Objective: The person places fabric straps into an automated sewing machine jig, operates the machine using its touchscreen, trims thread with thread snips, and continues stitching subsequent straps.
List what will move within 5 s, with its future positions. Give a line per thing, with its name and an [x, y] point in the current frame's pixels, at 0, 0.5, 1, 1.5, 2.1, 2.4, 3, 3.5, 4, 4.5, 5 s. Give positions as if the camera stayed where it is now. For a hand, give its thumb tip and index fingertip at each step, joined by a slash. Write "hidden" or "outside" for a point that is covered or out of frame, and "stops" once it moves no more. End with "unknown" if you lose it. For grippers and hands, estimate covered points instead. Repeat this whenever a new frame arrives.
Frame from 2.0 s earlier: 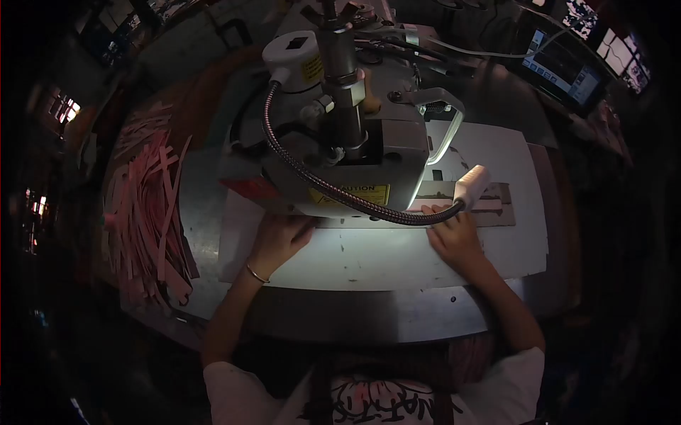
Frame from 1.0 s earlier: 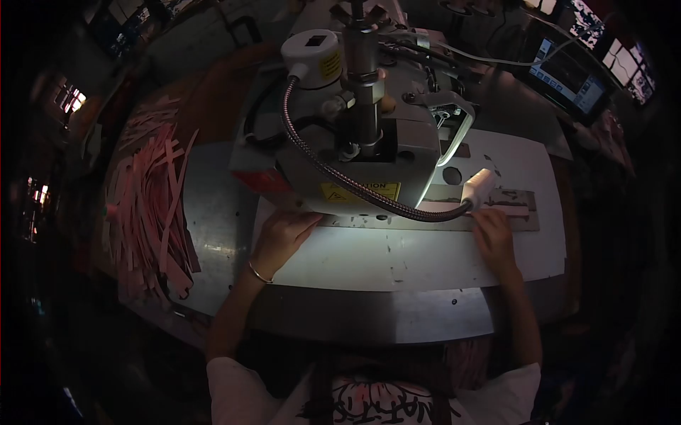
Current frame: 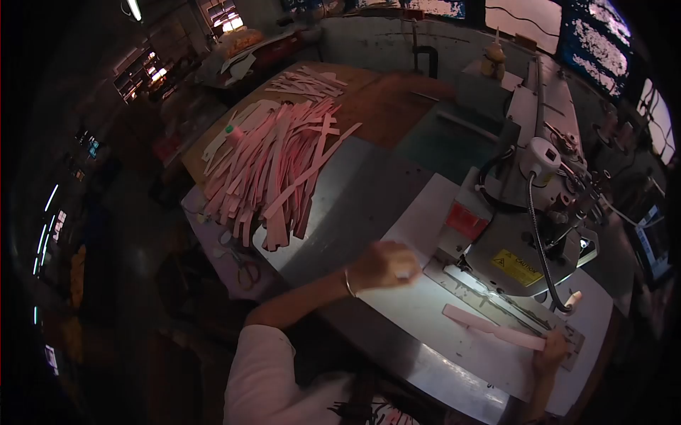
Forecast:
pink fabric strap: [503, 334] [478, 368] [484, 369] stops
pink fabric strap: [311, 170] [318, 178] [483, 350] [507, 311] [506, 303] [515, 307] [537, 319] [532, 316] [521, 306] stops
left hand: [413, 270]/[411, 269] [318, 187]/[313, 187] [425, 317]/[420, 321] [453, 280]/[460, 278] [447, 293]/[459, 269] [451, 295]/[465, 275] [460, 307]/[480, 289] [456, 308]/[475, 287] [458, 305]/[473, 282] [462, 285]/[461, 275] [457, 298]/[477, 283]
right hand: [534, 344]/[541, 340] [491, 360]/[500, 343] [481, 366]/[487, 358] [524, 327]/[528, 317] [524, 319]/[530, 308] [529, 319]/[536, 307] [538, 346]/[552, 334] [539, 334]/[547, 322] [494, 329]/[508, 309] stops

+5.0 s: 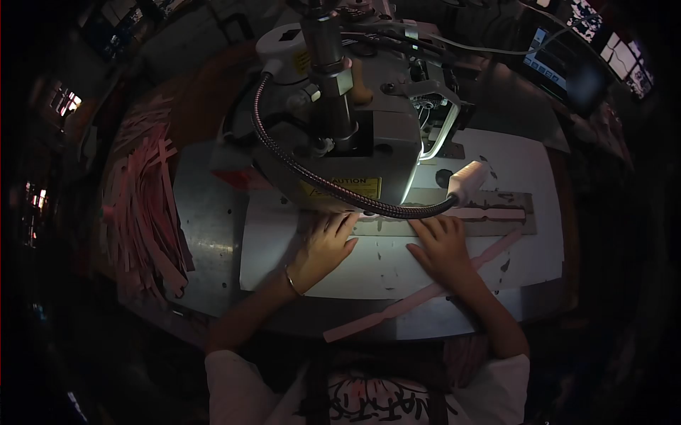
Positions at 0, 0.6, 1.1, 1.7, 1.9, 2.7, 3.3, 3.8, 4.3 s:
pink fabric strap: [414, 214] [417, 213] [316, 208] stops
left hand: [349, 237]/[357, 212] [341, 238]/[353, 211] [347, 242]/[359, 212] [330, 245]/[338, 213] [333, 243]/[339, 212] [322, 240]/[323, 212] [340, 240]/[346, 211] [343, 237]/[347, 206] [339, 235]/[340, 211]
right hand: [411, 247]/[413, 218] [411, 246]/[413, 215] [412, 247]/[411, 215] [407, 248]/[406, 220] [418, 241]/[419, 215] [396, 246]/[392, 218] [398, 235]/[394, 214] [381, 196]/[383, 189] [386, 227]/[385, 210]

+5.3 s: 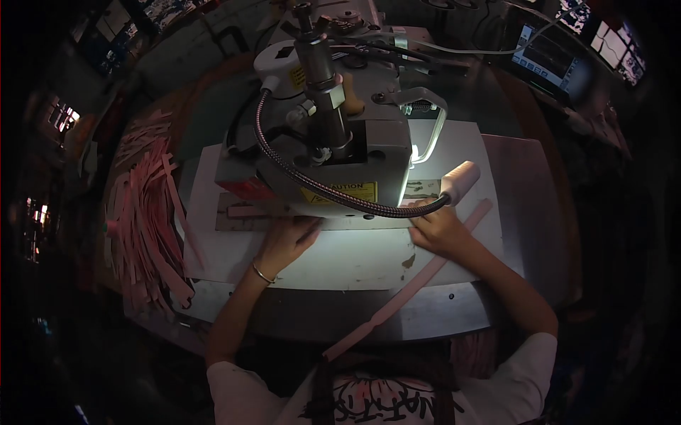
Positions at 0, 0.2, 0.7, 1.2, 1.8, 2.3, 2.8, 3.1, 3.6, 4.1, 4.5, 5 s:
pink fabric strap: [416, 284] [416, 284] [416, 284] [416, 284] [416, 284] [469, 293] [444, 270] [434, 276] stops
pink fabric strap: [266, 210] [266, 210] [266, 210] [266, 210] [266, 210] [266, 210] [426, 211] [428, 211] [425, 208] [424, 263] [413, 263] [418, 265]
left hand: [316, 236]/[316, 221] [297, 235]/[298, 223] [342, 232]/[341, 220] [332, 231]/[330, 218] [357, 246]/[357, 220] [407, 315]/[400, 310] [320, 218]/[325, 206] [324, 221]/[334, 207] [323, 212]/[328, 201] [357, 218]/[347, 206] [365, 217]/[358, 214] [200, 213]/[187, 220]
right hand: [415, 226]/[406, 207] [423, 228]/[413, 210] [415, 217]/[411, 207] [433, 226]/[428, 206] [459, 234]/[456, 213] [451, 309]/[451, 299] [427, 262]/[425, 255] [453, 236]/[451, 227] [444, 216]/[442, 205] [439, 267]/[434, 254] [424, 276]/[415, 255] [412, 274]/[404, 258]

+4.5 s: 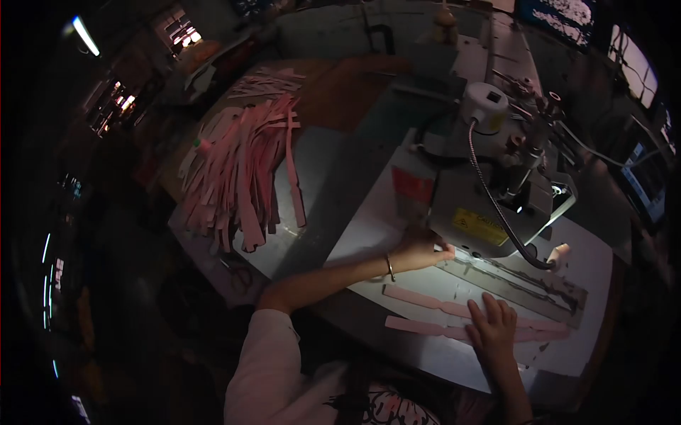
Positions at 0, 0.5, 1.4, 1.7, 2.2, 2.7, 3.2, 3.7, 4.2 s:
pink fabric strap: [292, 168] [292, 170] [487, 300] [493, 280] [499, 280] [497, 268] [507, 273] [537, 282] [538, 280]
left hand: [451, 253]/[445, 247] [301, 178]/[286, 177] [411, 267]/[411, 267] [424, 244]/[427, 237] [422, 248]/[425, 236] [427, 271]/[438, 247] [426, 272]/[438, 247] [442, 281]/[462, 259] [443, 281]/[463, 260]
right hand: [471, 326]/[474, 304] [463, 319]/[465, 302] [504, 309]/[503, 318] [513, 294]/[514, 299] [515, 297]/[520, 296] [518, 280]/[524, 287] [531, 282]/[541, 292] [535, 310]/[551, 295] [523, 304]/[534, 286]

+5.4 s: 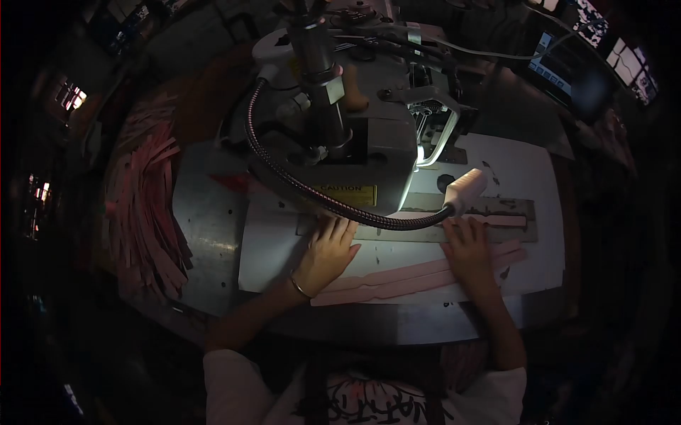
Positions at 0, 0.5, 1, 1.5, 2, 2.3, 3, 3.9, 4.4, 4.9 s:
pink fabric strap: [415, 218] [416, 218] [260, 204] stops
left hand: [353, 247]/[354, 219] [355, 245]/[357, 215] [354, 249]/[354, 216] [364, 244]/[362, 212] [370, 246]/[366, 209] [343, 246]/[338, 213] [352, 243]/[356, 213] [348, 235]/[348, 220] [345, 239]/[350, 214] [334, 233]/[335, 213]
right hand: [441, 244]/[440, 218] [440, 244]/[438, 218] [438, 246]/[436, 220] [433, 245]/[431, 213] [459, 242]/[459, 214] [407, 249]/[407, 223] [411, 243]/[409, 218] [380, 200]/[382, 198] [389, 227]/[388, 218] [382, 229]/[381, 212]

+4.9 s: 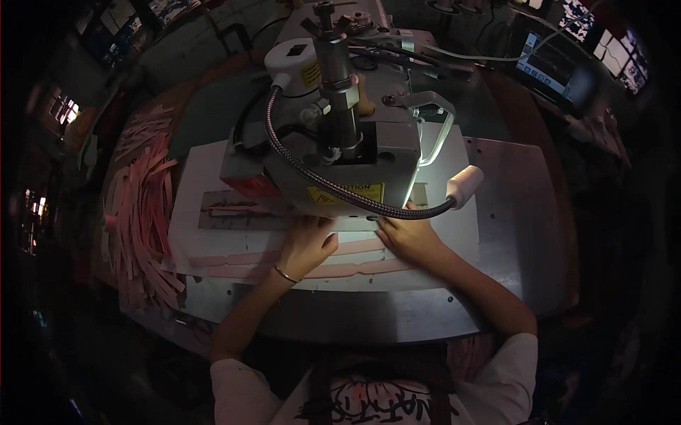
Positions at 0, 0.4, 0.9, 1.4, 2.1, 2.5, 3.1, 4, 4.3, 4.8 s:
pink fabric strap: [261, 210] [261, 210] [261, 210] [261, 210] [261, 210] [261, 210] [392, 239] [404, 266] [377, 263] [379, 261]
left hand: [331, 235]/[331, 216] [324, 236]/[325, 224] [271, 230]/[271, 220] [271, 237]/[271, 226] [270, 241]/[271, 228] [267, 247]/[271, 233] [276, 234]/[277, 235] [305, 277]/[305, 262] [174, 214]/[165, 204] [147, 231]/[146, 233]
right hand: [377, 229]/[375, 213] [383, 232]/[380, 215] [395, 234]/[392, 216] [362, 226]/[362, 214] [357, 240]/[354, 221] [372, 239]/[370, 220] [358, 282]/[348, 265] [412, 281]/[413, 250] [417, 276]/[412, 255] [438, 252]/[431, 238]

